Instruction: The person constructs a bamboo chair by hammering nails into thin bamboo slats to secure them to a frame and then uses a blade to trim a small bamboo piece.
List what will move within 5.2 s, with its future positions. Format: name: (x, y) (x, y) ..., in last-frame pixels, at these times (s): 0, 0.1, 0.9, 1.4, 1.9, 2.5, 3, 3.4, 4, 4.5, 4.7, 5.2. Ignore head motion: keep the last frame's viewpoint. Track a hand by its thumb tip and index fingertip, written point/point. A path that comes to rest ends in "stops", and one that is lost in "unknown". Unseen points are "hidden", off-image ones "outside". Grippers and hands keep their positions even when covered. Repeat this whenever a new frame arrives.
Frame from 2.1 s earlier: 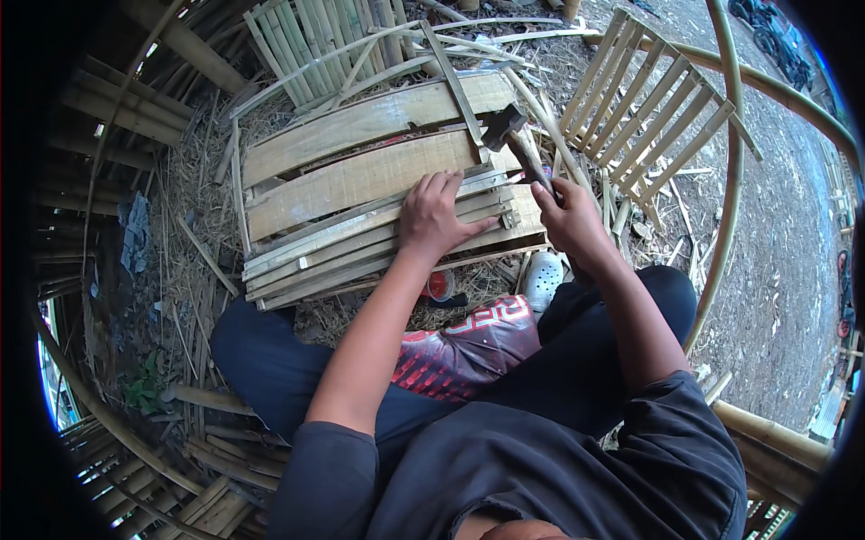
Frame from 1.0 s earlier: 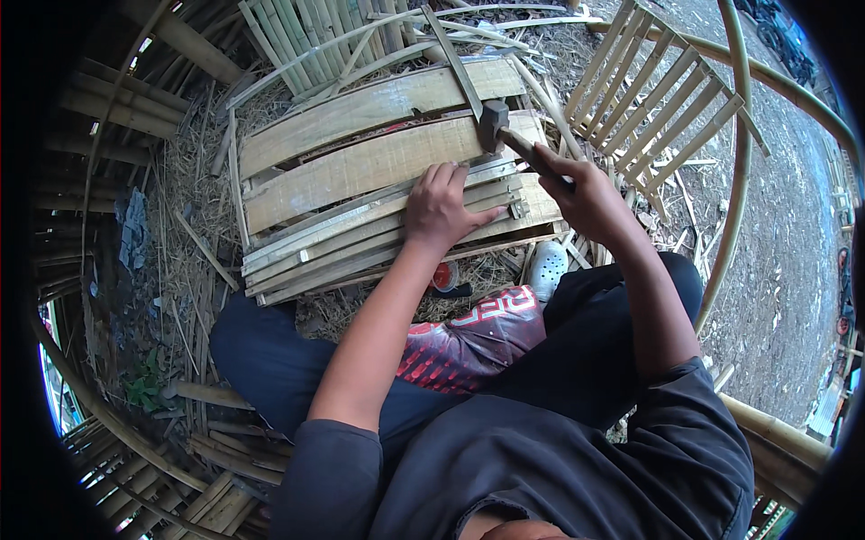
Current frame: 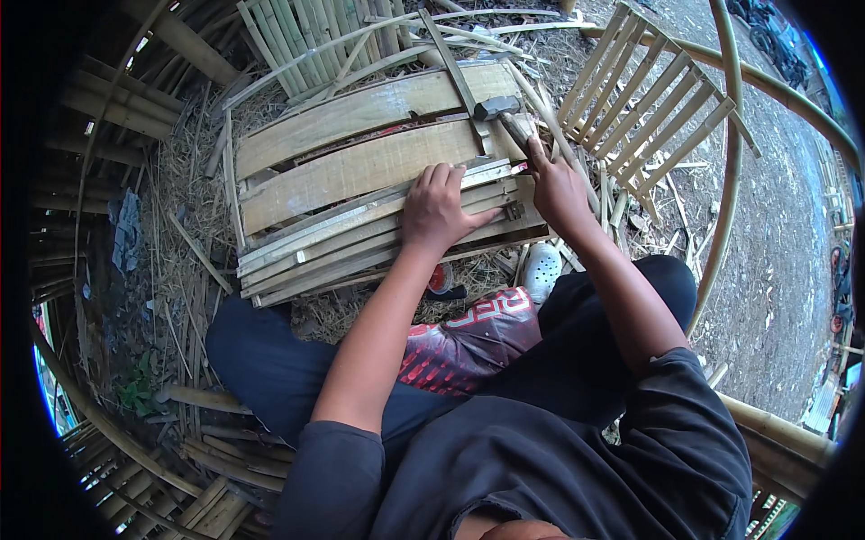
thin dark bamboo strip: (369, 211) (369, 211) (369, 211) (369, 213) (367, 212) (331, 166) (712, 381) (666, 483) (536, 459) (346, 349) (341, 328) (348, 334)
left hand: (495, 211)/(460, 169) (494, 212)/(460, 169) (491, 210)/(463, 171) (494, 211)/(462, 170) (495, 205)/(460, 161) (449, 119)/(444, 104) (738, 403)/(693, 355) (697, 512)/(667, 498) (665, 388)/(610, 393) (247, 245)/(299, 277) (264, 222)/(301, 258) (271, 300)/(339, 293)
right hand: (542, 170)/(532, 138) (544, 171)/(529, 140) (494, 175)/(486, 161) (497, 159)/(498, 155) (501, 151)/(506, 155) (487, 122)/(491, 115) (692, 359)/(703, 360) (677, 498)/(679, 498) (611, 426)/(619, 412) (311, 295)/(320, 282) (313, 274)/(321, 255) (335, 293)/(344, 272)

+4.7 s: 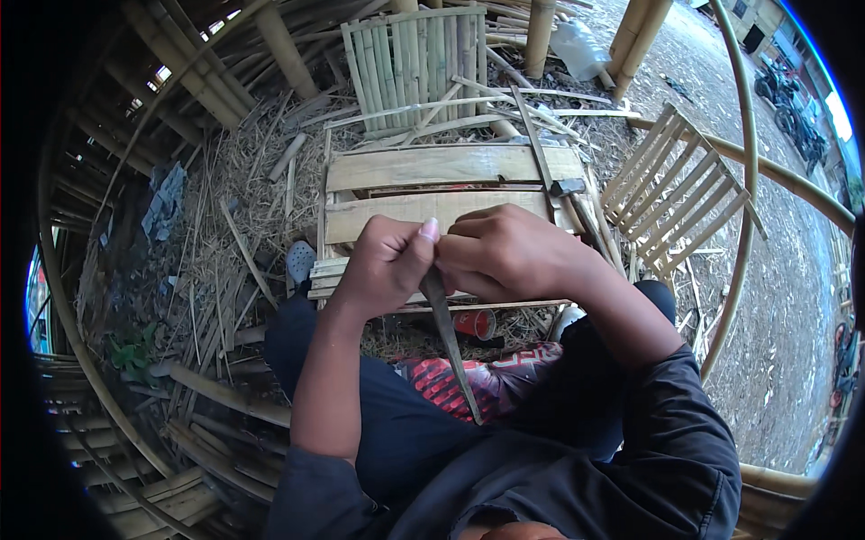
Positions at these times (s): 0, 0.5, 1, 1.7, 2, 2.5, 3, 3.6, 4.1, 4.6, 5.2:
thin dark bamboo strip: (446, 331) (459, 337) (483, 352) (495, 346) (489, 348) (492, 347) (500, 355) (496, 346) (497, 347) (477, 334) (490, 328)
left hand: (431, 224)/(434, 264) (446, 280)/(467, 297) (489, 254)/(497, 274) (510, 249)/(513, 281) (495, 246)/(504, 270) (502, 256)/(510, 277) (509, 252)/(517, 285) (503, 245)/(514, 275) (499, 243)/(513, 278) (497, 237)/(485, 250) (503, 267)/(509, 259)
right hand: (452, 277)/(464, 263) (480, 291)/(492, 277) (507, 273)/(517, 255) (534, 254)/(533, 246) (511, 268)/(529, 257) (516, 275)/(527, 260) (526, 253)/(541, 244) (529, 245)/(536, 242) (527, 254)/(541, 246) (502, 295)/(512, 275) (514, 279)/(523, 271)

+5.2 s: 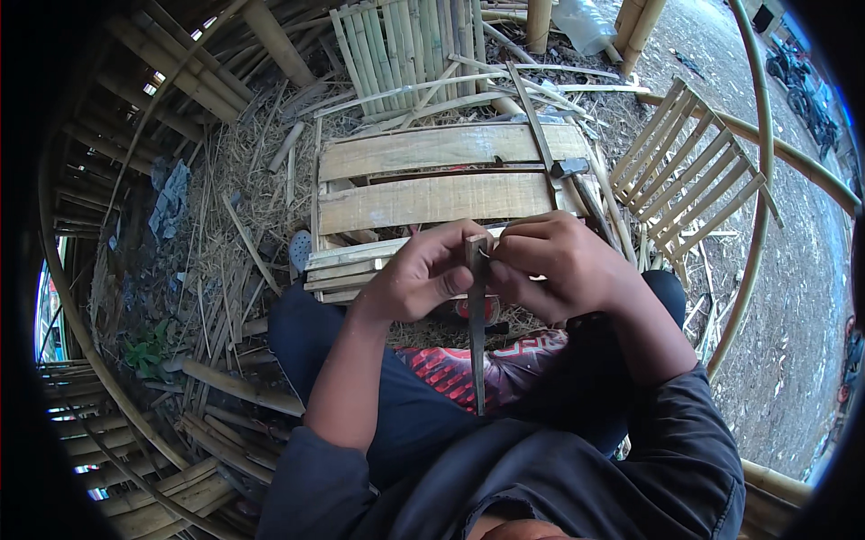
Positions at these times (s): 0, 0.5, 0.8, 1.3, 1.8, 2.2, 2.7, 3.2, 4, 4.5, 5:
hammer with wooden handle: (584, 193) (584, 193) (584, 193) (584, 193) (584, 193) (584, 193) (584, 193) (584, 193) (577, 194) (600, 194) (606, 200)
thin dark bamboo strip: (477, 328) (499, 333) (496, 336) (501, 342) (502, 342) (502, 342) (515, 315) (429, 146) (405, 175) (411, 171) (411, 171)
partly assembled bamboo slat panel: (430, 262) (430, 262) (430, 262) (430, 262) (430, 262) (430, 262) (430, 262) (430, 262) (430, 262) (448, 256) (451, 258)
left hand: (482, 270)/(495, 256) (513, 297)/(497, 285) (502, 287)/(517, 304) (509, 323)/(516, 322) (501, 319)/(509, 321) (501, 324)/(506, 330) (537, 316)/(542, 304) (475, 156)/(440, 40) (453, 168)/(476, 150) (550, 270)/(549, 226) (541, 230)/(540, 219)
right hand: (499, 279)/(509, 270) (528, 266)/(523, 254) (514, 313)/(540, 268) (500, 295)/(546, 281) (501, 284)/(548, 296) (499, 297)/(533, 307) (525, 260)/(548, 280) (592, 145)/(604, 178) (587, 245)/(591, 235) (602, 224)/(619, 244) (616, 235)/(627, 255)

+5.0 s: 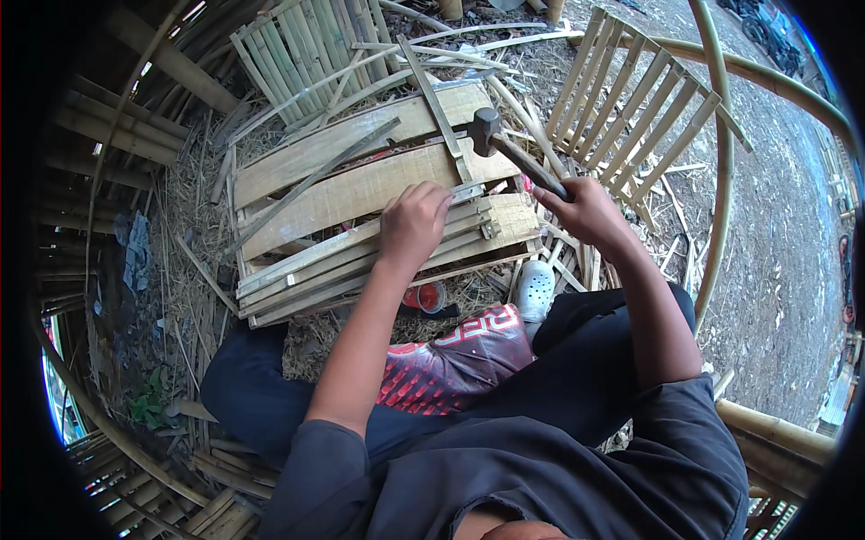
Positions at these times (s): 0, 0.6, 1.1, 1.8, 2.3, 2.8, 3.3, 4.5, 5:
hammer with wooden handle: (518, 157) (524, 160) (515, 168) (506, 170) (484, 169) (490, 163) (500, 157) (498, 171) (488, 174)
left hand: (451, 205)/(449, 194) (448, 203)/(442, 190) (461, 199)/(442, 188) (453, 198)/(441, 192) (451, 196)/(440, 193) (443, 206)/(438, 191) (440, 209)/(442, 191) (428, 205)/(436, 192) (427, 206)/(436, 192)
right hand: (535, 195)/(559, 213) (541, 196)/(562, 213) (532, 202)/(554, 217) (530, 206)/(550, 221) (478, 237)/(514, 224) (480, 226)/(512, 219) (493, 215)/(529, 225) (521, 205)/(547, 235) (520, 219)/(554, 239)

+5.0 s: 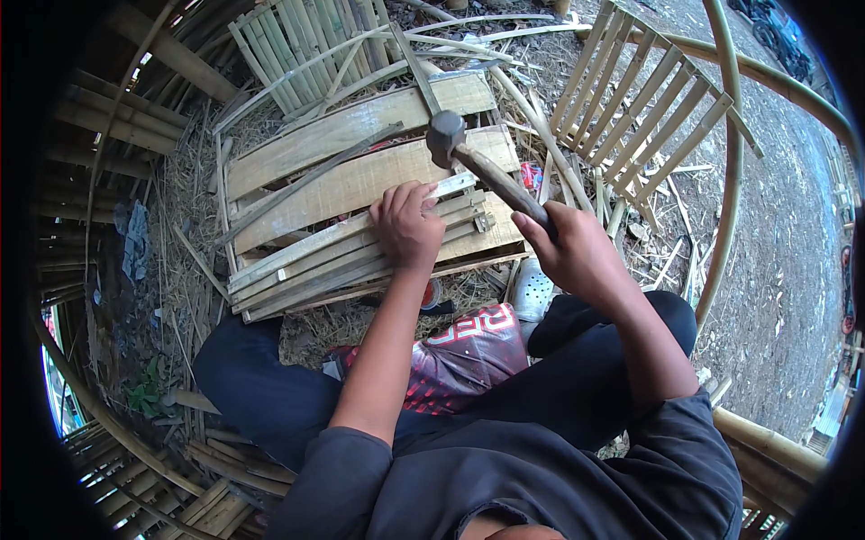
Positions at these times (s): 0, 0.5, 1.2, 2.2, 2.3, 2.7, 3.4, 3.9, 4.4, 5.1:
hammer with wooden handle: (484, 170) (491, 182) (495, 186) (501, 149) (499, 177) (497, 172) (511, 179) (547, 141) (622, 119) (549, 131)
thin dark bamboo strip: (305, 177) (305, 177) (305, 177) (305, 177) (305, 177) (305, 177) (273, 211) (306, 158) (550, 136) hidden
left hand: (422, 201)/(431, 187) (424, 201)/(433, 187) (428, 194)/(432, 190) (422, 194)/(429, 201) (425, 192)/(432, 200) (427, 189)/(429, 199) (322, 192)/(315, 155) (323, 149)/(333, 131) (537, 178)/(573, 194) (440, 231)/(429, 174)
right hand: (516, 219)/(552, 240) (515, 216)/(547, 232) (521, 220)/(548, 236) (522, 206)/(550, 228) (521, 218)/(549, 235) (515, 209)/(546, 227) (533, 211)/(560, 230) (564, 175)/(586, 203) (625, 148)/(638, 186) (564, 163)/(587, 200)

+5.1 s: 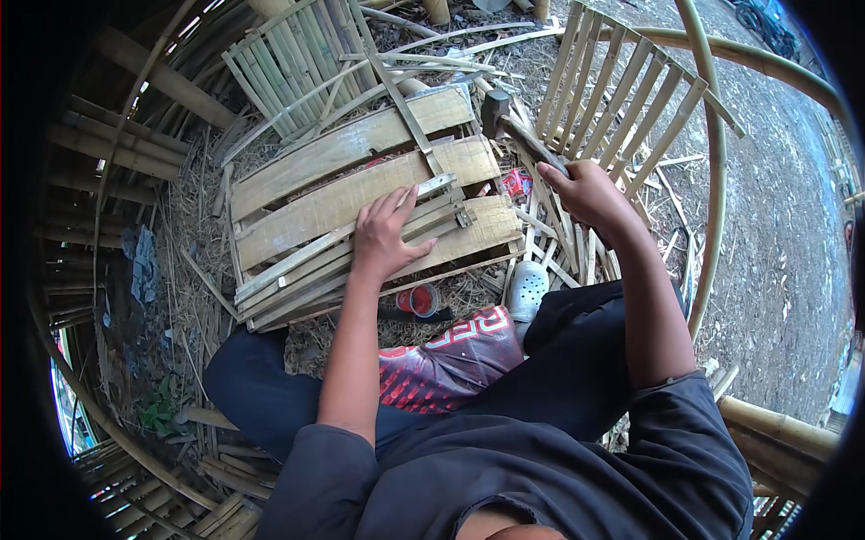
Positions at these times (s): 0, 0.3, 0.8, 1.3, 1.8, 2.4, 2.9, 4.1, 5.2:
hammer with wooden handle: (522, 136) (515, 138) (467, 165) (442, 164) (473, 143) (461, 117) (454, 84) (461, 168) (476, 123)
left hand: (429, 241)/(415, 187) (433, 226)/(411, 176) (442, 220)/(406, 182) (446, 220)/(407, 190) (410, 205)/(401, 172) (406, 204)/(394, 183) (406, 201)/(392, 181) (414, 202)/(402, 182) (411, 203)/(403, 185)
right hand: (538, 166)/(565, 199) (530, 169)/(554, 202) (486, 192)/(518, 212) (468, 197)/(502, 213) (486, 185)/(518, 215) (473, 171)/(504, 197) (462, 143)/(496, 172) (467, 205)/(498, 223) (471, 188)/(498, 212)

